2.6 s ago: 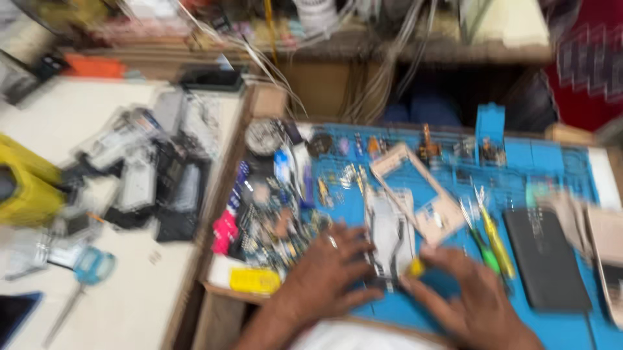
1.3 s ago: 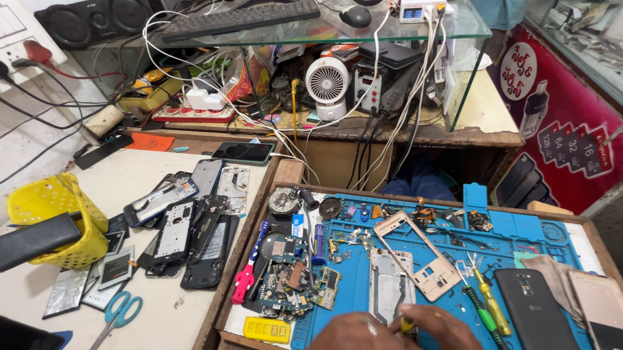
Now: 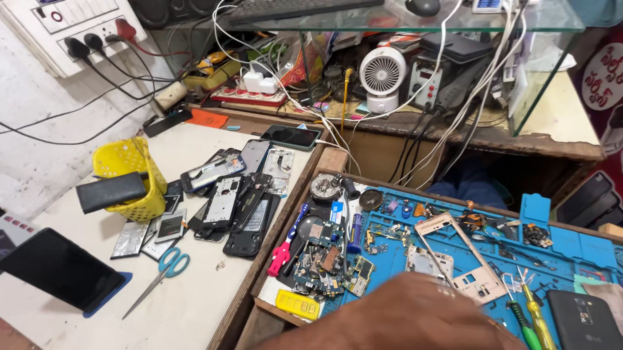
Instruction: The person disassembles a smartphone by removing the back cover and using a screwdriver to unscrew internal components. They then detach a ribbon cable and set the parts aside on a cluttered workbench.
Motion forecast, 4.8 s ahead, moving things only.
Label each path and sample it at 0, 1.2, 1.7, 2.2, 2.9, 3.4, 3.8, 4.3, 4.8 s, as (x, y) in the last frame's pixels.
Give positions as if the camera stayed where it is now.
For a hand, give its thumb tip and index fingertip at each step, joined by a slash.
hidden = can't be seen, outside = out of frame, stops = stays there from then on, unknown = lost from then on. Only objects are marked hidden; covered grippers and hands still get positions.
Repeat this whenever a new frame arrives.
yellow and black screwdriver: hidden (433, 326) (438, 321) (440, 319) (438, 326) (445, 323) (444, 323) (444, 319) (453, 301)
opened smartphone chassis with ribbon cables: (429, 270) (424, 286) (426, 288) (426, 285) (427, 291) (429, 290) (429, 292) (427, 289) (425, 287)
left hand: outside/(490, 342) (418, 343)/(407, 326) (417, 346)/(411, 326) (419, 343)/(409, 324) outside/(412, 329) outside/(413, 330) outside/(415, 330) (420, 346)/(411, 327) (420, 338)/(413, 321)
right hand: (448, 328)/(462, 293) (428, 340)/(429, 308) (431, 338)/(445, 307) (427, 335)/(444, 300) (431, 343)/(441, 307) (436, 341)/(446, 301) (437, 341)/(446, 299) (443, 343)/(456, 296) (440, 324)/(464, 273)

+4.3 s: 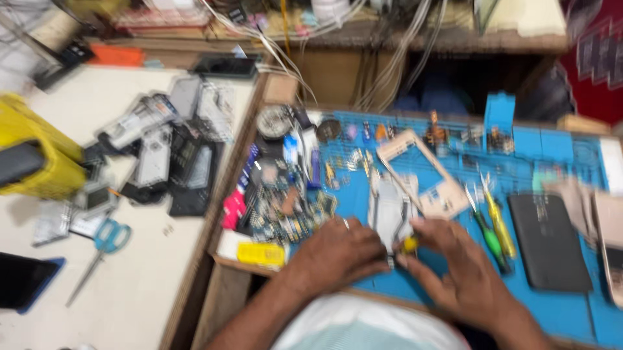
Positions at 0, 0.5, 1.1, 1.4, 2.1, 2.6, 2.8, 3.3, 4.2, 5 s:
yellow and black screwdriver: (409, 244) (417, 227) (443, 209) (445, 208) (449, 206) (457, 200) (452, 201) (436, 215) (419, 222) (419, 238)
opened smartphone chassis with ribbon cables: (393, 216) (394, 211) (392, 218) (393, 217) (395, 208) (397, 203) (398, 199) (392, 223) stops
left hand: (386, 272)/(377, 256) (386, 266)/(379, 250) (387, 270)/(381, 253) (388, 267)/(385, 252) (420, 269)/(416, 247) (425, 255)/(416, 248) (433, 256)/(421, 239) (393, 280)/(389, 258) (389, 278)/(384, 256) (385, 285)/(378, 252)
right hand: (408, 266)/(420, 221) (405, 249)/(427, 198) (427, 230)/(459, 176) (433, 230)/(457, 173) (434, 230)/(481, 175) (441, 222)/(493, 171) (437, 226)/(485, 173) (429, 242)/(458, 183) (410, 248)/(434, 194) (416, 261)/(430, 218)

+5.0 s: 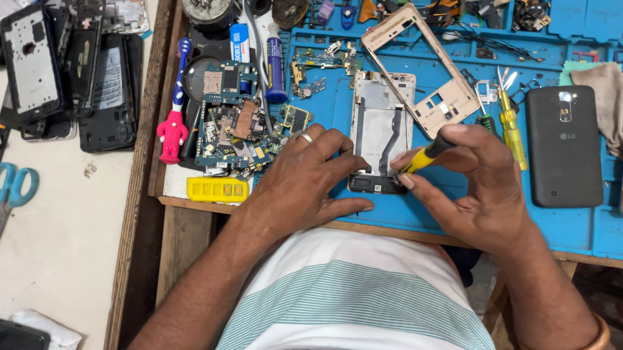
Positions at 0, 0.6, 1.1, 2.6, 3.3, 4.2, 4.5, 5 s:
yellow and black screwdriver: (422, 158) (423, 165) (410, 165) (418, 154) (419, 155) (421, 146) (423, 145) (418, 151)
left hand: (367, 212)/(360, 168) (363, 204)/(354, 176) (361, 203)/(351, 175) stops
right hand: (409, 184)/(446, 133) (403, 184)/(448, 136) (396, 188)/(425, 139) (395, 180)/(438, 120) (402, 179)/(446, 120) (401, 175)/(447, 109) (401, 174)/(446, 108) (400, 178)/(440, 117)

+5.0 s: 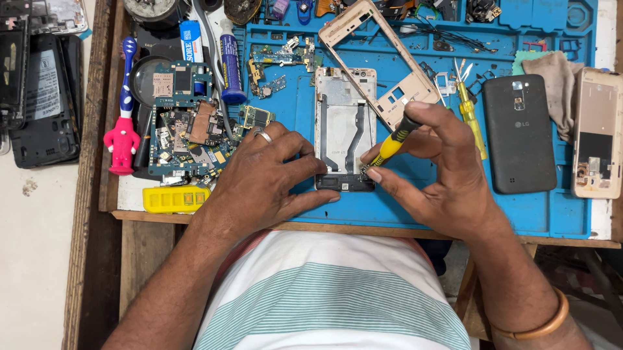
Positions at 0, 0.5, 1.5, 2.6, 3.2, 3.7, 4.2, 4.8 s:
yellow and black screwdriver: (390, 146) (385, 155) (390, 147) (392, 139) (388, 147) (386, 153) (399, 143) (413, 127)
left hand: (332, 202)/(318, 173) (332, 202)/(318, 173) (331, 203)/(317, 175) (332, 203)/(315, 175) (331, 203)/(316, 175) (331, 204)/(314, 176) (332, 206)/(315, 175) (358, 203)/(355, 187)
right hand: (373, 173)/(411, 110) (372, 181)/(403, 125) (371, 178)/(404, 115) (372, 167)/(416, 97) (367, 173)/(404, 108) (365, 177)/(412, 120) (370, 167)/(431, 99) (381, 160)/(457, 76)

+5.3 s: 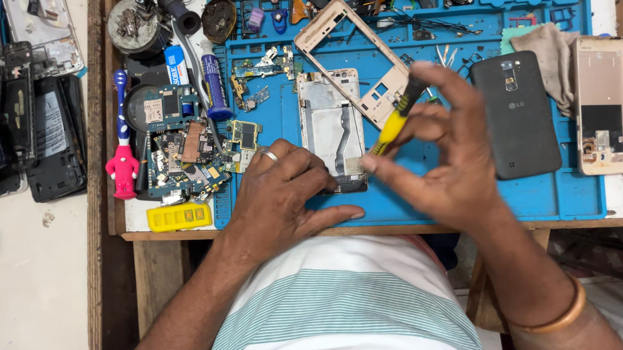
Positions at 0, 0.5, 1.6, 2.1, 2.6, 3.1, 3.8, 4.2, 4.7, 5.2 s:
yellow and black screwdriver: (393, 125) (403, 108) (404, 111) (413, 112) (405, 118) (389, 115) (359, 156) (352, 172) (358, 160) (352, 160)
left hand: (353, 215)/(332, 187) (345, 198)/(341, 176) (324, 203)/(322, 183) (309, 207)/(311, 179) (322, 202)/(318, 181) (326, 199)/(319, 180) (324, 205)/(320, 180) stops
right hand: (369, 162)/(422, 70) (384, 141)/(415, 51) (388, 144)/(418, 56) (399, 144)/(439, 58) (387, 148)/(433, 70) (374, 147)/(417, 65) (353, 176)/(375, 121) (336, 190)/(360, 148) (345, 177)/(374, 122) (342, 181)/(361, 125)

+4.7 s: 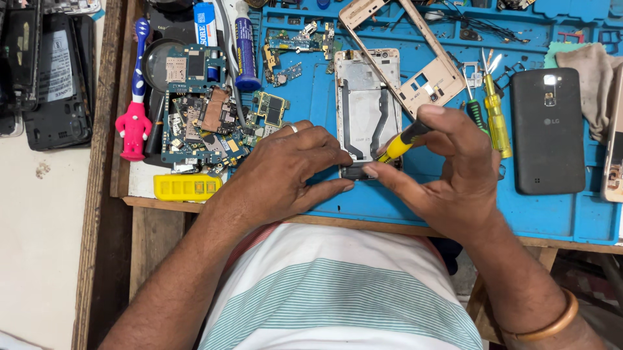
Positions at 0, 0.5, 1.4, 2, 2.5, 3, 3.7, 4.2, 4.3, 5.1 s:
yellow and black screwdriver: (398, 146) (392, 145) (441, 108) (403, 137) (413, 129) (390, 154) (403, 146) (395, 141) (394, 143) (371, 172)
opened smartphone chassis with ribbon cables: (369, 113) (368, 113) (367, 120) (362, 117) (368, 127) (375, 127) (370, 123) (368, 121) (368, 121) (360, 127)
left hand: (348, 189)/(345, 163) (349, 190)/(345, 162) (347, 195)/(347, 167) (345, 195)/(341, 165) (336, 203)/(342, 165) (338, 205)/(349, 152) (343, 195)/(348, 164) (342, 194)/(348, 163) (344, 194)/(347, 164) (335, 183)/(342, 167)
right hand: (375, 163)/(431, 105) (372, 166)/(416, 107) (412, 134)/(493, 60) (388, 162)/(436, 96) (403, 148)/(456, 89) (381, 205)/(379, 175) (389, 168)/(393, 127) (384, 165)/(431, 90) (382, 167)/(426, 95) (361, 195)/(383, 149)

